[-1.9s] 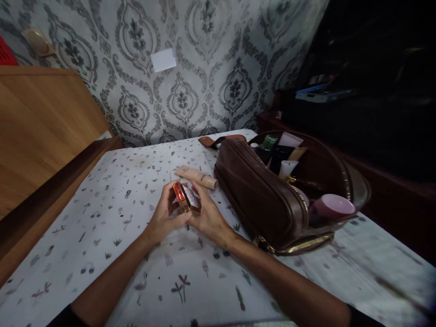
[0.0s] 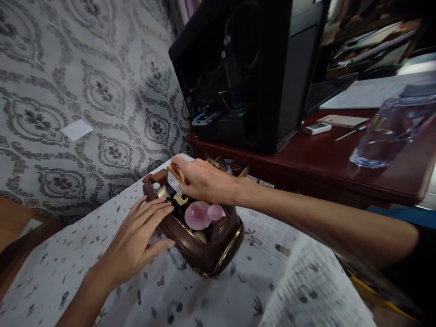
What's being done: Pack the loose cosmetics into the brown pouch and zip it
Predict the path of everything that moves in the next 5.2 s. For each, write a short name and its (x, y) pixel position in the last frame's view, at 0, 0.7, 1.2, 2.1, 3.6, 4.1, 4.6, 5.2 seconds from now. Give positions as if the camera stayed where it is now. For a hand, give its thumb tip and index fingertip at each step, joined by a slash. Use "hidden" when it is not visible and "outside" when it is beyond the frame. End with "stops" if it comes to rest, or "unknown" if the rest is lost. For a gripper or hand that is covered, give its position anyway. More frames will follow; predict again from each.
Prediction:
square gold glitter compact: (175, 180) (169, 190) (172, 186) (175, 191) (187, 214) (181, 199) (174, 181) (165, 178)
left hand: (171, 237)/(177, 209) (170, 242)/(173, 212) (173, 241)/(174, 212) (168, 245)/(171, 215) (169, 242)/(171, 216) (163, 243)/(167, 217) (164, 242)/(168, 216) (168, 241)/(169, 216)
right hand: (181, 183)/(173, 173) (177, 200)/(171, 196) (178, 188)/(176, 186) (181, 187)/(175, 186) (206, 217)/(195, 211) unknown

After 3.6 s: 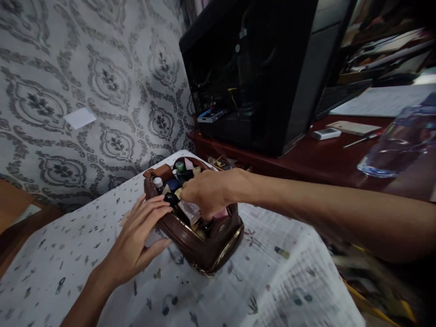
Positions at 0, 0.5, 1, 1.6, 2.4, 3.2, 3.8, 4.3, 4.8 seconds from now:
square gold glitter compact: (189, 210) (184, 195) (178, 177) (171, 173) (179, 178) stops
beige cosmetic tube: (129, 215) (129, 215) (129, 215) (129, 215) (129, 215) (129, 215) (141, 221) (136, 232) (125, 251)
left hand: (170, 236)/(173, 211) (163, 237)/(169, 211) (165, 235)/(170, 211) (168, 235)/(171, 211) (172, 198)/(180, 196) (181, 193)/(181, 198) (137, 220)/(138, 208) (131, 239)/(135, 224) (128, 255)/(130, 239)

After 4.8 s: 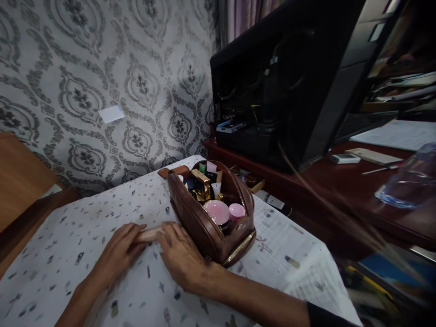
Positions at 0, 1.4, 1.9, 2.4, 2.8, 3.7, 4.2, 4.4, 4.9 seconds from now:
beige cosmetic tube: (144, 236) (152, 251) (139, 249) (125, 248) (131, 242) stops
left hand: (144, 241)/(146, 228) (149, 252)/(146, 239) unknown

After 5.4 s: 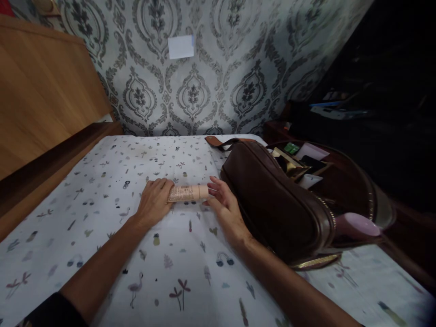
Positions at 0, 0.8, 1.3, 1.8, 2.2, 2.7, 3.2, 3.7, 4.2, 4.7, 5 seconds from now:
beige cosmetic tube: (185, 193) (182, 188) (184, 196) (185, 197) (184, 198) (184, 199) (183, 201) (181, 203) (180, 197) (182, 202) (175, 201)
left hand: (169, 194)/(172, 191) (166, 193)/(168, 190) (169, 195)/(173, 192) (169, 194)/(173, 193) (169, 195)/(173, 194) (169, 195)/(173, 195) (174, 197)/(179, 196) (180, 200)/(181, 199) (174, 197)/(169, 191) (190, 202)/(182, 198) (169, 202)/(170, 201)
right hand: (207, 198)/(208, 178) (202, 196)/(204, 180) (206, 187)/(204, 194) (208, 185)/(200, 192) (202, 191)/(202, 188) (203, 191)/(200, 195) (201, 191)/(192, 200) (196, 196)/(194, 189) (203, 193)/(198, 201) (197, 196)/(193, 196) (197, 200)/(192, 190)

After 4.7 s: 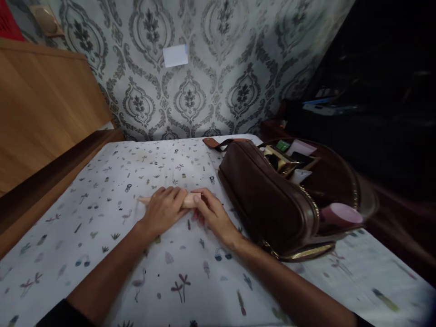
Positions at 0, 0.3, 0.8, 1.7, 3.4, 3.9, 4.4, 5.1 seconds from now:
beige cosmetic tube: (181, 201) (175, 201) (182, 190) outside (404, 117) (313, 156) (296, 155) (290, 167)
left hand: (189, 202)/(182, 198) (169, 202)/(170, 201) (158, 177)/(168, 173) (308, 148)/(333, 115) (297, 170)/(286, 174) (280, 169)/(263, 178) (277, 167)/(266, 178) (276, 148)/(268, 151)
right hand: (195, 195)/(192, 195) (195, 198)/(190, 189) (213, 215)/(216, 197) unknown

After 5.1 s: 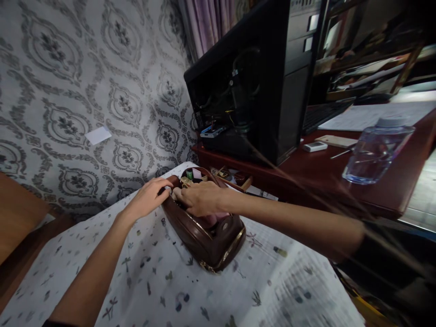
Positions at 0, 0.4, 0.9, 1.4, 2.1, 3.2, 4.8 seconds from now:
left hand: (171, 189)/(174, 189) (174, 188)/(177, 188) (175, 191)/(180, 188) (174, 190)/(181, 187) (168, 191)/(176, 186) (168, 187)/(177, 180) (160, 194)/(161, 184)
right hand: (189, 210)/(184, 199) (206, 216)/(185, 200) (198, 207)/(186, 195) (191, 200)/(188, 191) (204, 169)/(200, 169) (199, 181)/(196, 174) (174, 206)/(187, 178)

